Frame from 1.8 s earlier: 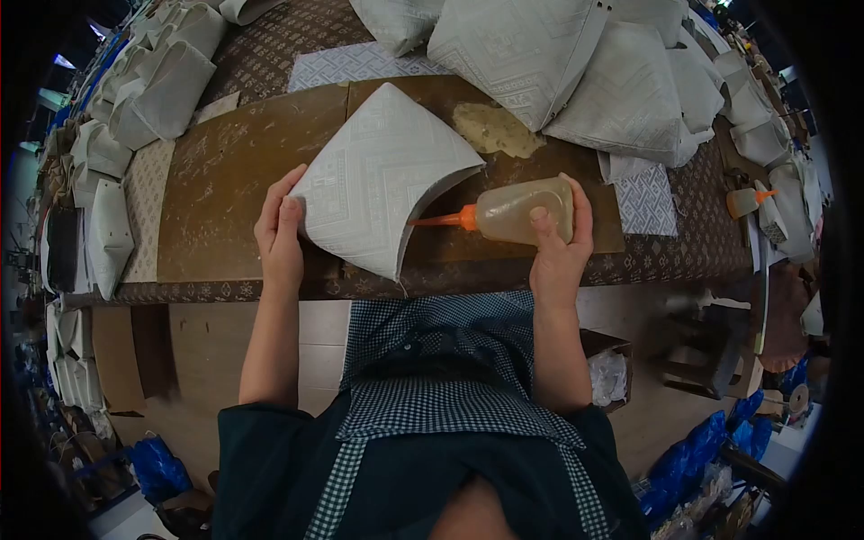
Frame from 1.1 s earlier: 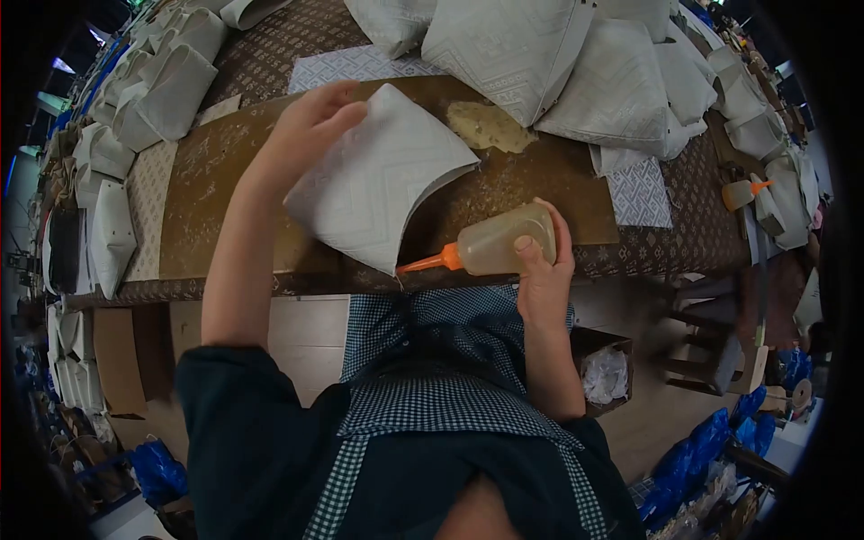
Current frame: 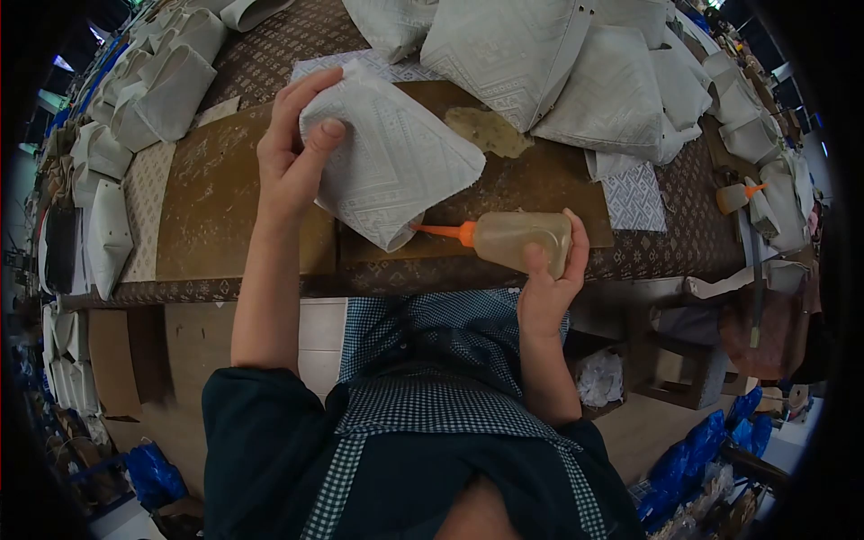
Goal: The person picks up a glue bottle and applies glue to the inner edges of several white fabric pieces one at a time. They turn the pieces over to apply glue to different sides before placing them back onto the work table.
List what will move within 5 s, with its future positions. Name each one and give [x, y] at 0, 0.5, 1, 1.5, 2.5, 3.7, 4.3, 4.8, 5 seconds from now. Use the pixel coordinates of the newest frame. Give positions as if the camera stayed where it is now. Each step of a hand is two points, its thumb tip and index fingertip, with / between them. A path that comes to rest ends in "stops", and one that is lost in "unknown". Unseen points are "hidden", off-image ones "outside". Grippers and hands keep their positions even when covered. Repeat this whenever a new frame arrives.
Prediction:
glue bottle with orange nozzle: [518, 240] [524, 240] [548, 229] [529, 210] [545, 223] [589, 243] [567, 189] [549, 190] [543, 192]
small white embossed fabric piece: [394, 155] [378, 156] [271, 132] [125, 217] [120, 177] stops
large white embossed fabric piece: [506, 51] [506, 51] [506, 51] [506, 51] [498, 15] [375, 171] stops
left hand: [341, 124]/[335, 81] [343, 125]/[335, 67] [252, 141]/[231, 70] [145, 248]/[134, 262] outside [263, 171]/[273, 157] [263, 157]/[278, 146] [261, 164]/[275, 152] [262, 167]/[277, 154]
right hand: [527, 244]/[565, 213] [533, 244]/[571, 217] [569, 235]/[594, 214] [546, 213]/[572, 194] [575, 231]/[576, 202] [604, 255]/[637, 232] [574, 188]/[610, 174] [562, 188]/[591, 172] [558, 190]/[584, 172]

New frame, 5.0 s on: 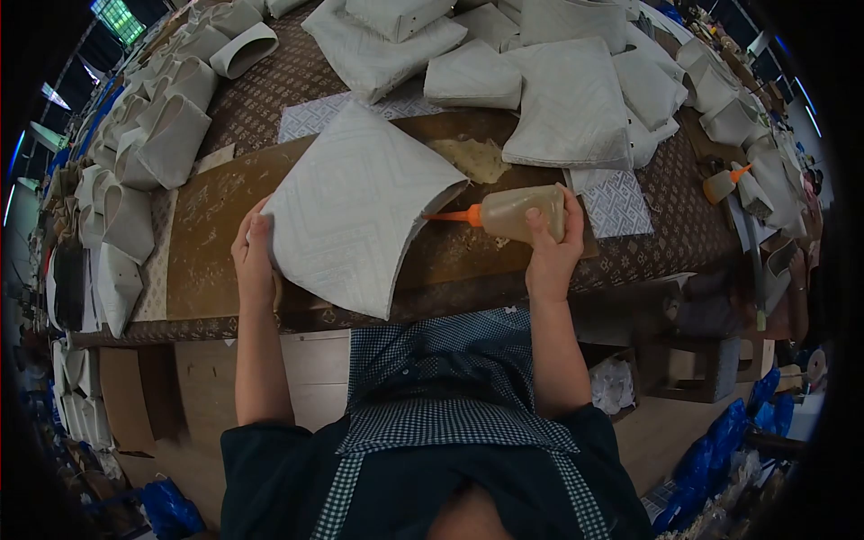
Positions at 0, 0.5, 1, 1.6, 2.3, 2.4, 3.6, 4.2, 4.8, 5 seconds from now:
glue bottle with orange nozzle: [518, 213] [530, 214] [504, 221] [492, 233] [471, 271] [475, 273] [584, 201] [582, 211] [514, 233] [521, 237]
large white embossed fabric piece: [360, 208] [360, 210] [359, 211] [361, 213] [359, 215] [369, 215] [366, 174] [363, 147] [350, 165] [355, 169]
left hand: [260, 214]/[272, 200] [259, 216]/[273, 203] [257, 219]/[271, 204] [258, 217]/[271, 205] [341, 137]/[325, 119] [373, 120]/[345, 106] [318, 67]/[334, 84] [283, 67]/[301, 71] [244, 123]/[275, 80] [244, 131]/[266, 94]
right hand: [531, 209]/[557, 188] [544, 208]/[570, 192] [517, 214]/[540, 190] [501, 227]/[523, 197] [479, 265]/[499, 226] [483, 268]/[502, 228] [609, 210]/[621, 191] [609, 220]/[620, 194] [524, 232]/[560, 200] [530, 236]/[564, 207]

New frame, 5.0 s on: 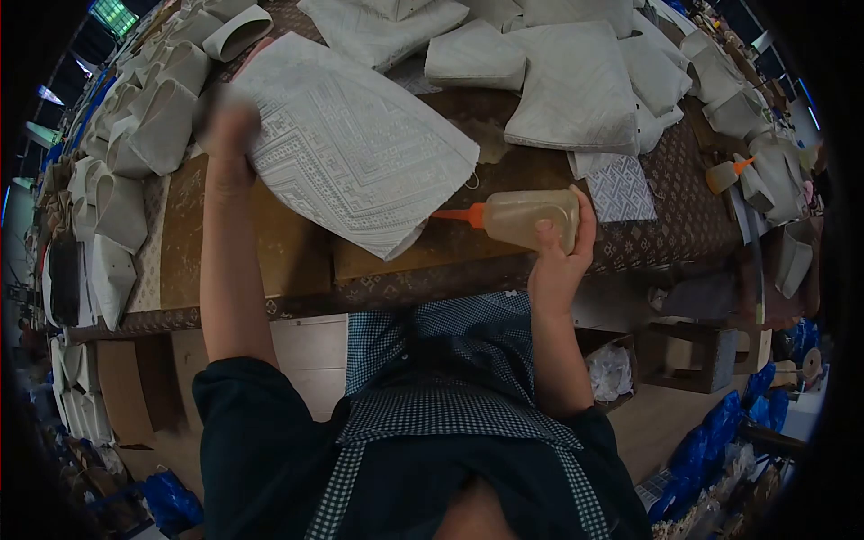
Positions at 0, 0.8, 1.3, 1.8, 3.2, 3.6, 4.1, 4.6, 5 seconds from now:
glue bottle with orange nozzle: [527, 219] [519, 237] [549, 241] [548, 228] [494, 206] [473, 222] [453, 260] [467, 271] [527, 239]
large white embossed fabric piece: [354, 146] [365, 155] [385, 127] [340, 221] [328, 198] [329, 200] [332, 200] [350, 202] [334, 133]
left hand: [236, 108]/[260, 72] [245, 129]/[262, 65] [267, 147]/[226, 45] [248, 297]/[230, 257] [226, 223]/[243, 202] [227, 224]/[243, 204] [229, 218]/[241, 196] [359, 95]/[349, 91] [253, 32]/[256, 22]
right hand: [536, 218]/[570, 190] [533, 237]/[562, 210] [570, 241]/[586, 222] [565, 233]/[593, 209] [506, 198]/[532, 172] [483, 214]/[508, 181] [462, 256]/[486, 215] [480, 267]/[503, 229] [547, 238]/[573, 205]

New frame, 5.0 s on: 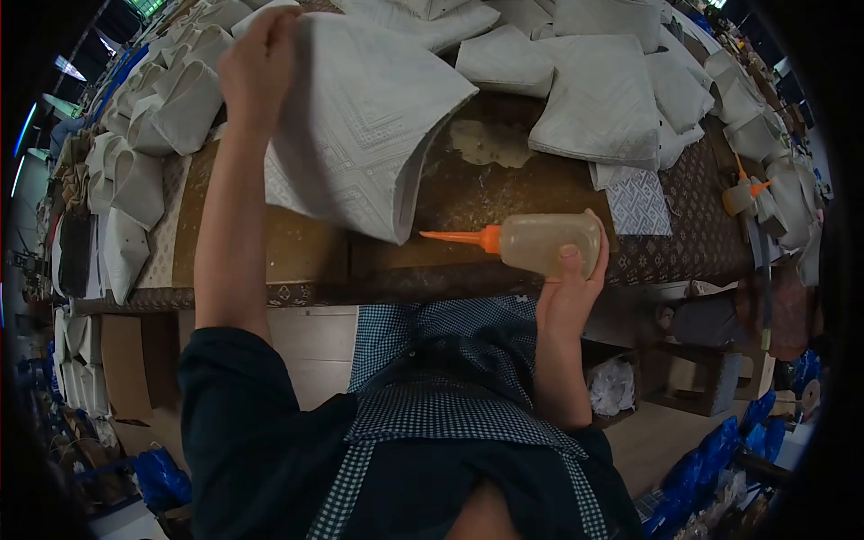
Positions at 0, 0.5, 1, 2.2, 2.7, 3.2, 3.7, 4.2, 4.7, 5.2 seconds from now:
glue bottle with orange nozzle: [545, 244] [513, 209] [510, 229] [513, 227] [532, 211] [529, 209] [544, 212] [545, 211] [591, 258] [603, 262]
large white embossed fabric piece: [365, 124] [373, 132] [373, 135] [338, 132] [150, 193] [144, 164] [163, 162] stops
large white embossed fabric piece: [432, 23] [432, 23] [432, 23] [432, 23] [432, 23] [432, 23] outside outside [206, 113] [311, 236]
small white fabric sleeve: [435, 7] [435, 7] [435, 7] [435, 7] [435, 7] [435, 7] [435, 7] [367, 49] [404, 101] [404, 101]
left hand: [289, 18]/[293, 10] [292, 49]/[285, 36] [299, 54]/[292, 34] [257, 74]/[254, 74] [138, 270]/[148, 258] [185, 173]/[203, 161] [394, 42]/[389, 50] [232, 123]/[231, 115] [204, 224]/[193, 215] [222, 303]/[205, 303]
right hand: [566, 245]/[592, 214] [516, 211]/[559, 179] [520, 228]/[557, 198] [522, 229]/[560, 201] [547, 214]/[573, 191] [550, 210]/[571, 187] [573, 217]/[574, 188] [573, 215]/[574, 188] [620, 270]/[612, 239] [632, 273]/[621, 239]

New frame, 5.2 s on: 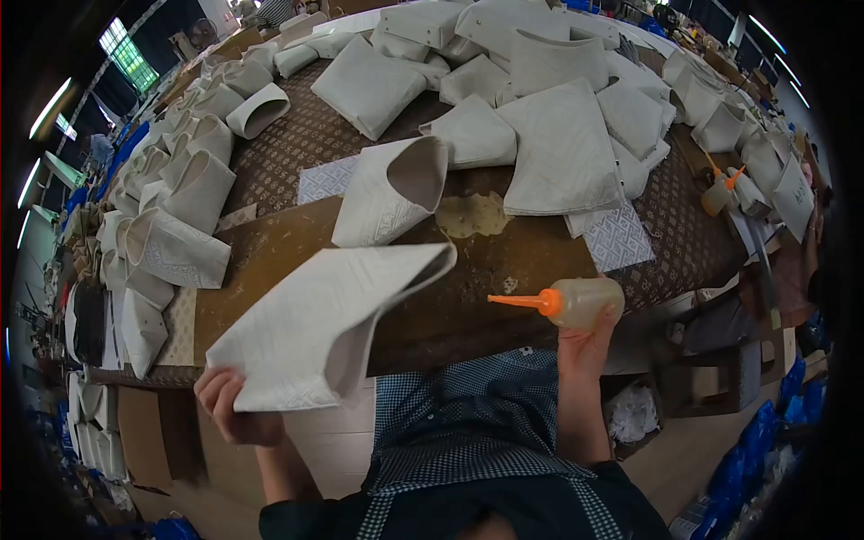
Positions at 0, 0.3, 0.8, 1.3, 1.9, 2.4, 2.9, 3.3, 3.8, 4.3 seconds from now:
glue bottle with orange nozzle: [585, 302] [600, 316] [575, 308] [539, 261] [523, 252] [506, 264] [494, 277] [487, 287] [476, 316] [474, 335]
large white embossed fabric piece: [324, 324] [372, 207] [354, 292] [365, 280] [360, 278] [359, 280] [360, 280] [360, 281] [362, 279] [368, 280]
small white fabric sleeve: [391, 190] [377, 126] [377, 142] stops
left hand: [252, 378]/[238, 378] [335, 276]/[343, 262] [299, 369]/[259, 325] [266, 294]/[277, 278] [260, 291]/[276, 276] [261, 296]/[276, 280] [261, 299]/[277, 283] [261, 299]/[277, 283] [267, 295]/[279, 282] [372, 185]/[359, 180]
right hand: [612, 306]/[600, 277] [627, 324]/[616, 292] [597, 311]/[607, 282] [541, 265]/[581, 231] [528, 248]/[557, 223] [515, 257]/[537, 230] [503, 269]/[523, 241] [496, 281]/[516, 249] [482, 312]/[502, 276] [482, 333]/[502, 294]

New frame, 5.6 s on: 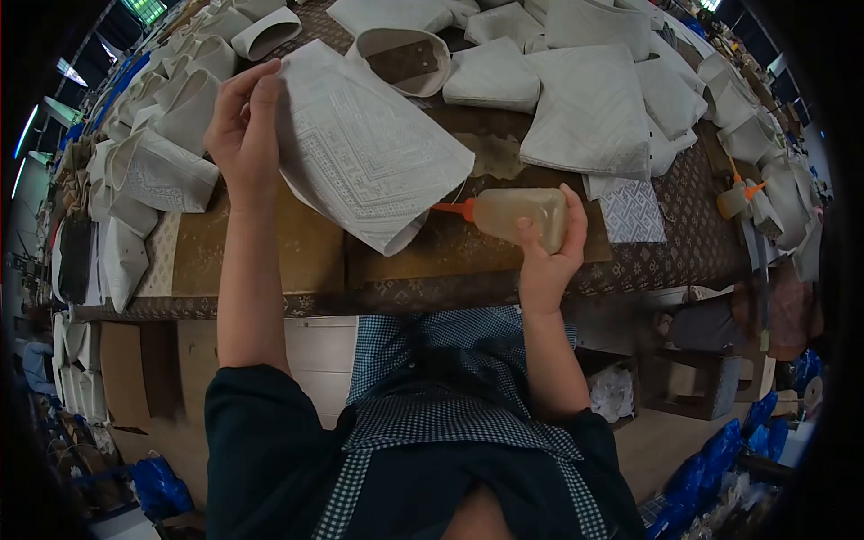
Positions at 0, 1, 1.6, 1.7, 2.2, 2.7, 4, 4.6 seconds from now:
glue bottle with orange nozzle: [517, 216] [502, 246] [563, 251] [563, 251] [539, 210] [511, 217] [473, 256] [472, 276]
large white embossed fabric piece: [367, 146] [372, 152] [367, 152] [367, 186] [358, 198] [355, 197] [359, 199] [370, 203]
left hand: [270, 80]/[272, 67] [278, 78]/[286, 62] [242, 169]/[249, 137] [254, 215]/[255, 188] [253, 208]/[264, 191] [248, 206]/[264, 190] [252, 210]/[266, 192] [375, 99]/[369, 91]
right hand: [520, 219]/[564, 190] [511, 247]/[548, 219] [577, 257]/[607, 233] [577, 257]/[610, 234] [545, 210]/[583, 190] [521, 210]/[551, 186] [481, 254]/[508, 218] [482, 275]/[508, 237]

